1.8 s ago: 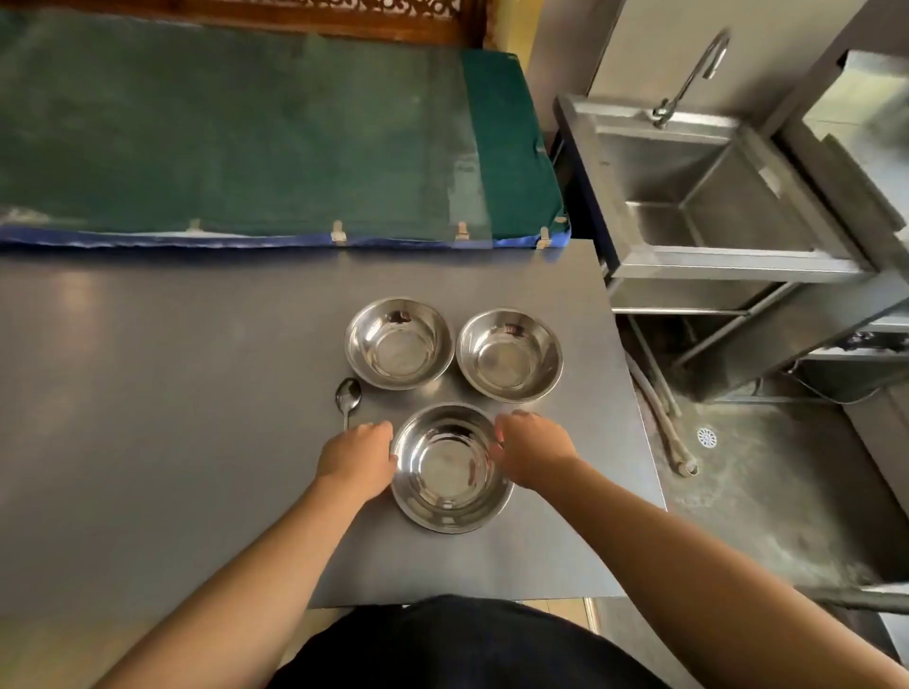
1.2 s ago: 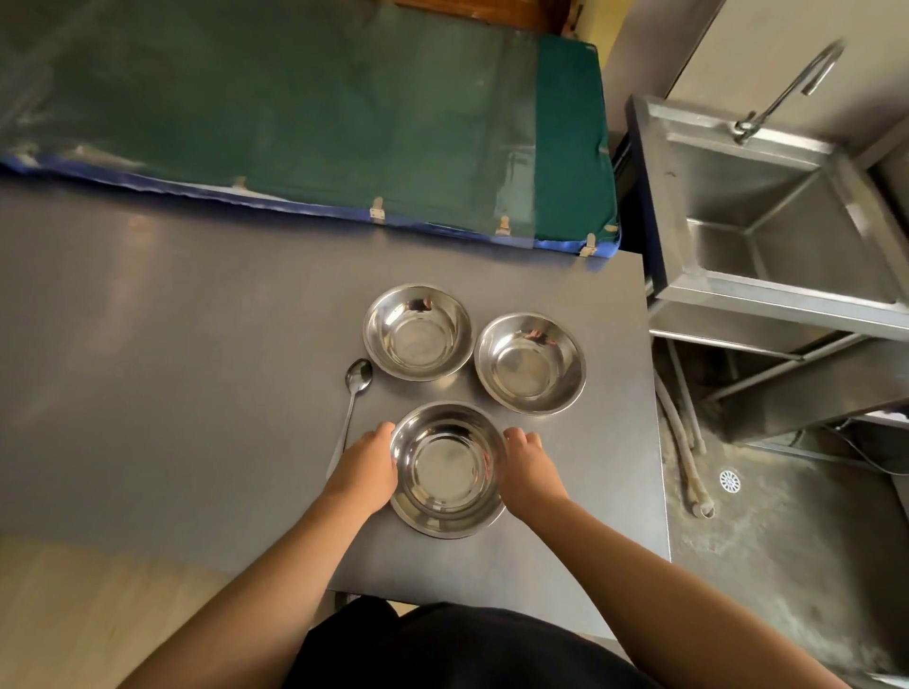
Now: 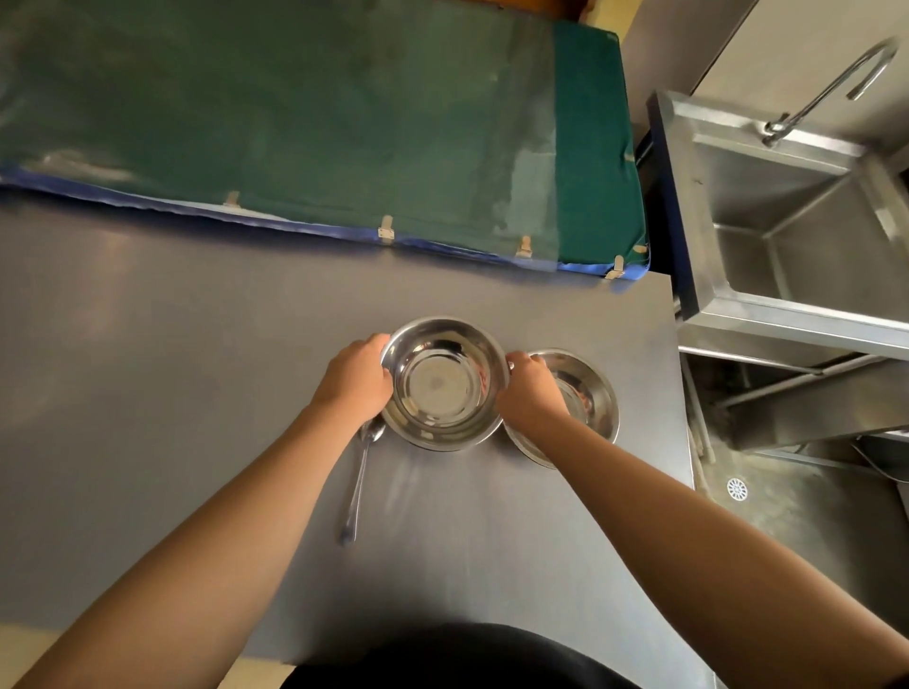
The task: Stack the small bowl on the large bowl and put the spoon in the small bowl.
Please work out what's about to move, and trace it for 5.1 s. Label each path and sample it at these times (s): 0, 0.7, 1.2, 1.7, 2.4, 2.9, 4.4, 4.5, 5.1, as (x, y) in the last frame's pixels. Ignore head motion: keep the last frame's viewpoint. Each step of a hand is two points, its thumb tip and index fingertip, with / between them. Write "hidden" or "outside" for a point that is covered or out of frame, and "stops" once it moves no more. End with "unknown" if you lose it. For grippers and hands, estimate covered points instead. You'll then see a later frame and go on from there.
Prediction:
stainless steel bowl: (443, 384) (438, 370) (431, 379) (461, 365) (557, 401) (561, 408) (475, 482) (470, 488) (458, 496)
stainless steel bowl: (439, 372) (439, 372) (432, 376) (471, 367) hidden hidden hidden hidden hidden
metal spoon: (361, 470) (361, 470) (361, 470) (361, 470) (361, 470) (361, 470) (383, 482) (388, 490) (436, 572)
left hand: (378, 367)/(387, 342) (380, 358)/(387, 338) (374, 366)/(376, 338) (405, 344)/(408, 317) (497, 383)/(509, 364) (502, 394)/(514, 377) (355, 484)/(355, 485) (358, 485)/(358, 485) (395, 524)/(396, 525)
right hand: (516, 391)/(509, 368) (506, 368)/(500, 368) (494, 370)/(489, 370) (529, 361)/(523, 350) (615, 394)/(614, 387) (615, 393)/(616, 394) (536, 492)/(535, 465) (531, 497)/(531, 471) (511, 535)/(522, 489)

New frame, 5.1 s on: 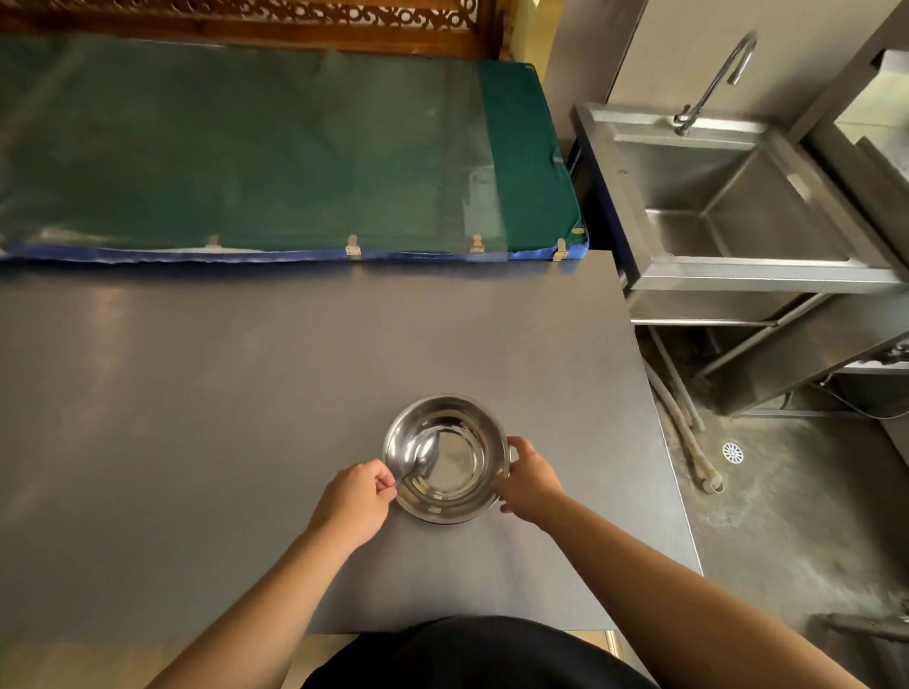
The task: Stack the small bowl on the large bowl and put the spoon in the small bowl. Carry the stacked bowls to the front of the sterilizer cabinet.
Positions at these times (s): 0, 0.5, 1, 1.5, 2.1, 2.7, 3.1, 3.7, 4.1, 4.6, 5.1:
stainless steel bowl: (446, 459) (443, 463) (445, 463) (449, 469) (635, 531) outside outside hidden hidden hidden hidden
metal spoon: (412, 467) (422, 469) (415, 474) (417, 483) (639, 584) outside outside hidden hidden hidden hidden
left hand: (390, 487)/(392, 487) (400, 477)/(403, 476) (411, 445)/(396, 419) (418, 440)/(411, 440) (573, 501)/(600, 485) outside outside unknown
right hand: (497, 483)/(503, 445) (491, 503)/(503, 462) (481, 504)/(509, 470) (496, 506)/(513, 470) (721, 599)/(734, 546) outside outside unknown

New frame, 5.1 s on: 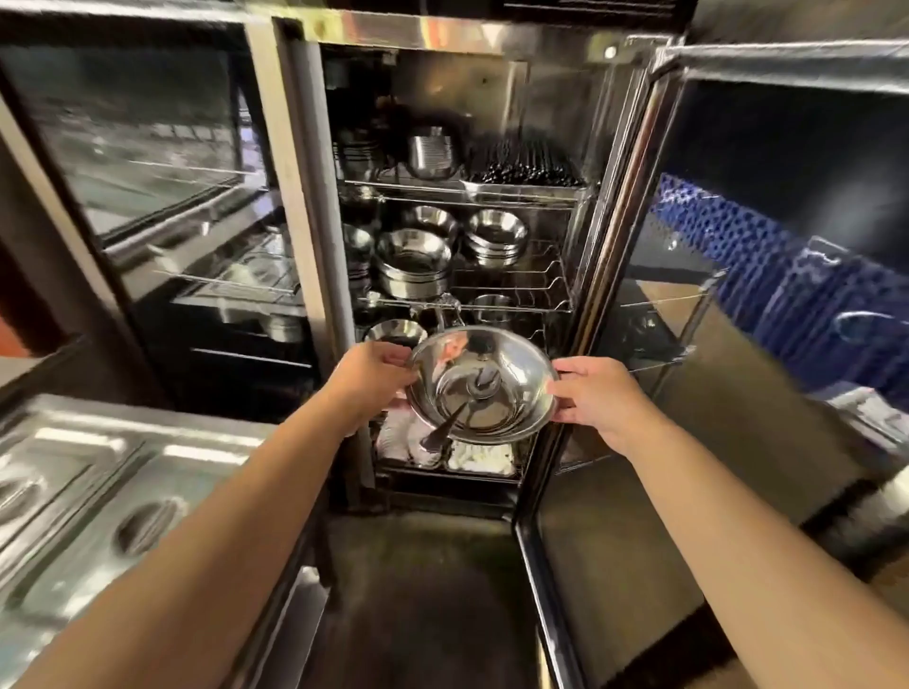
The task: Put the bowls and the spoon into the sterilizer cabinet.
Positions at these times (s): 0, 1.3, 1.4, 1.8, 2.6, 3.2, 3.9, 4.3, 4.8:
stainless steel bowl: (480, 384) (516, 280) (516, 280) (523, 287) stops
metal spoon: (463, 405) (504, 286) (505, 286) (509, 292) (500, 298) (484, 280) (466, 327) (456, 340) (452, 355)
left hand: (417, 379)/(423, 362) (489, 264)/(482, 263) (492, 264)/(491, 265) (498, 273)/(496, 278) (484, 281)/(482, 278) (449, 323)/(454, 299) (440, 326)/(453, 296) stops
right hand: (547, 392)/(549, 369) (538, 269)/(545, 276) (538, 269)/(545, 278) (539, 272)/(552, 280) (518, 296)/(499, 284) (501, 281)/(492, 284) (483, 323)/(471, 323) (467, 340)/(459, 339) (463, 353)/(461, 358)

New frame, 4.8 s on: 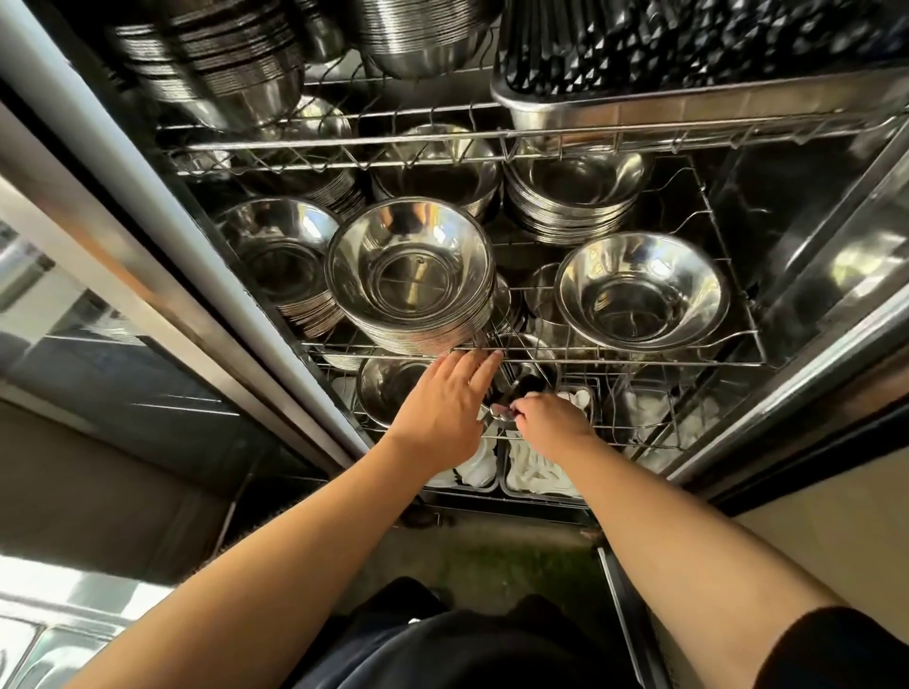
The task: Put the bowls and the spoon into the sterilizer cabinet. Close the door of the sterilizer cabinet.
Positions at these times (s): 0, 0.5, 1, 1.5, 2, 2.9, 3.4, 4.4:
stainless steel bowl: (641, 291) (641, 291) (641, 291) (631, 290) (601, 296) (582, 298) stops
left hand: (476, 414)/(495, 343) (493, 408)/(496, 347) (573, 366)/(552, 321) (616, 353)/(579, 288) (589, 353)/(541, 288) (567, 357)/(531, 320) (569, 383)/(541, 343) unknown
right hand: (521, 411)/(518, 412) (545, 416)/(540, 409) (625, 348)/(634, 327) (622, 346)/(716, 277) (597, 360)/(681, 284) (578, 362)/(648, 288) (632, 362)/(645, 331) unknown

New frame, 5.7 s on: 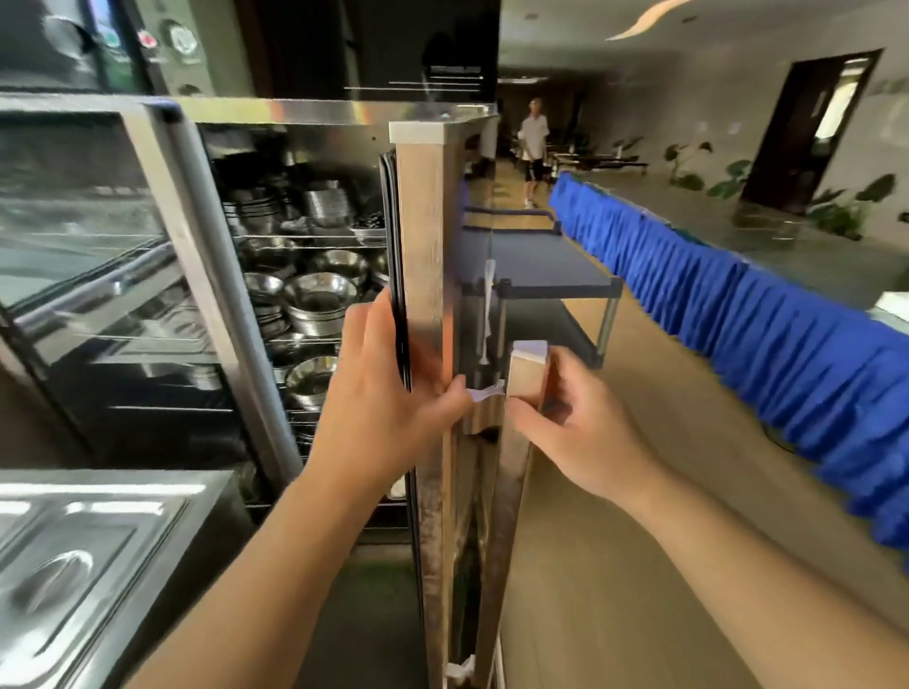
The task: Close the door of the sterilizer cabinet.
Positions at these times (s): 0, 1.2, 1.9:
glass sterilizer cabinet door: (457, 405) (288, 286) (328, 261)
left hand: (467, 382)/(425, 306) (161, 264)/(150, 239) (184, 252)/(173, 233)
right hand: (505, 404)/(508, 358) (180, 350)/(198, 361) (192, 335)/(204, 328)

